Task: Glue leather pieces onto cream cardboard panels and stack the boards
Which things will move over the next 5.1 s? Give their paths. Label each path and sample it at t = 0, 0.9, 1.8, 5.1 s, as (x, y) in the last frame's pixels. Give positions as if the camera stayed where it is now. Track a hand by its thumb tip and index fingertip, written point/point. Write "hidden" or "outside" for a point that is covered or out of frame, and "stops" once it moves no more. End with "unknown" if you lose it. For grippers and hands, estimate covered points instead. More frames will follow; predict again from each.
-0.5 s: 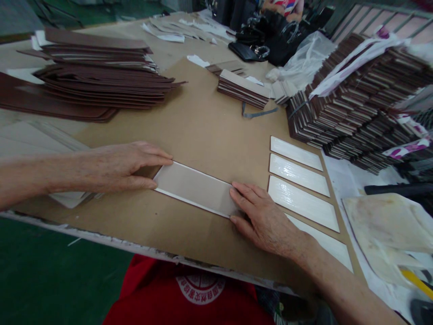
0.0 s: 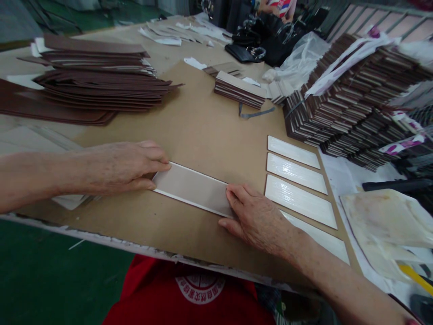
beige-faced glued board: (194, 189) (200, 192) (224, 193) (245, 83)
thin beige sheet: (27, 147) (27, 147) (27, 147) (71, 166)
left hand: (160, 179)/(169, 176) (162, 213)/(180, 179) (139, 161)/(185, 157) (36, 172)/(89, 149)
right hand: (219, 225)/(225, 196) (233, 223)/(233, 194) (278, 209)/(259, 186) unknown

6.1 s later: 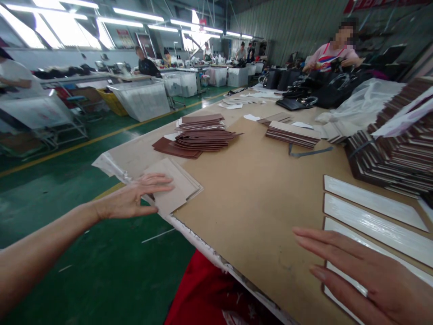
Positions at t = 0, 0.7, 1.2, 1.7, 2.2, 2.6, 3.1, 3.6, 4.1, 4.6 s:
thin beige sheet: (169, 187) (173, 183) (224, 185) (350, 227) outside outside outside (316, 282) (284, 261) (281, 258)
glue-coated cream panel: (355, 298) (355, 298) (355, 298) (355, 298) (354, 309) (346, 303) (306, 281) (238, 233) (275, 265) (273, 265)
left hand: (159, 204)/(174, 188) (181, 182)/(184, 182) (188, 177)/(194, 176) (301, 204)/(315, 200) (349, 317)/(351, 275) (341, 310)/(345, 274) (291, 280)/(305, 251) (237, 247)/(250, 216) (239, 249)/(249, 214) (240, 245)/(251, 214)

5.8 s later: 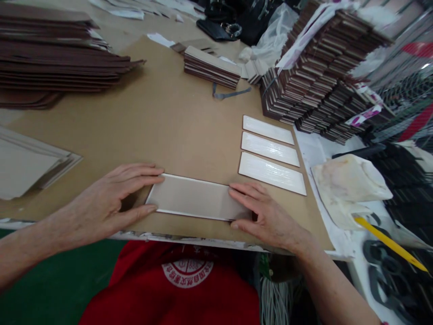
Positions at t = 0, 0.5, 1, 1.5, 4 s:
thin beige sheet: (198, 199) (197, 197) (198, 198) (199, 198) (217, 59)
glue-coated cream panel: (198, 200) (197, 199) (198, 200) (199, 200) (216, 63)
left hand: (155, 204)/(164, 180) (155, 203)/(164, 179) (153, 204)/(165, 182) (165, 238)/(183, 196) (185, 58)/(196, 54)
right hand: (233, 223)/(228, 192) (233, 220)/(227, 192) (234, 219)/(228, 194) (209, 239)/(212, 199) (243, 70)/(239, 71)

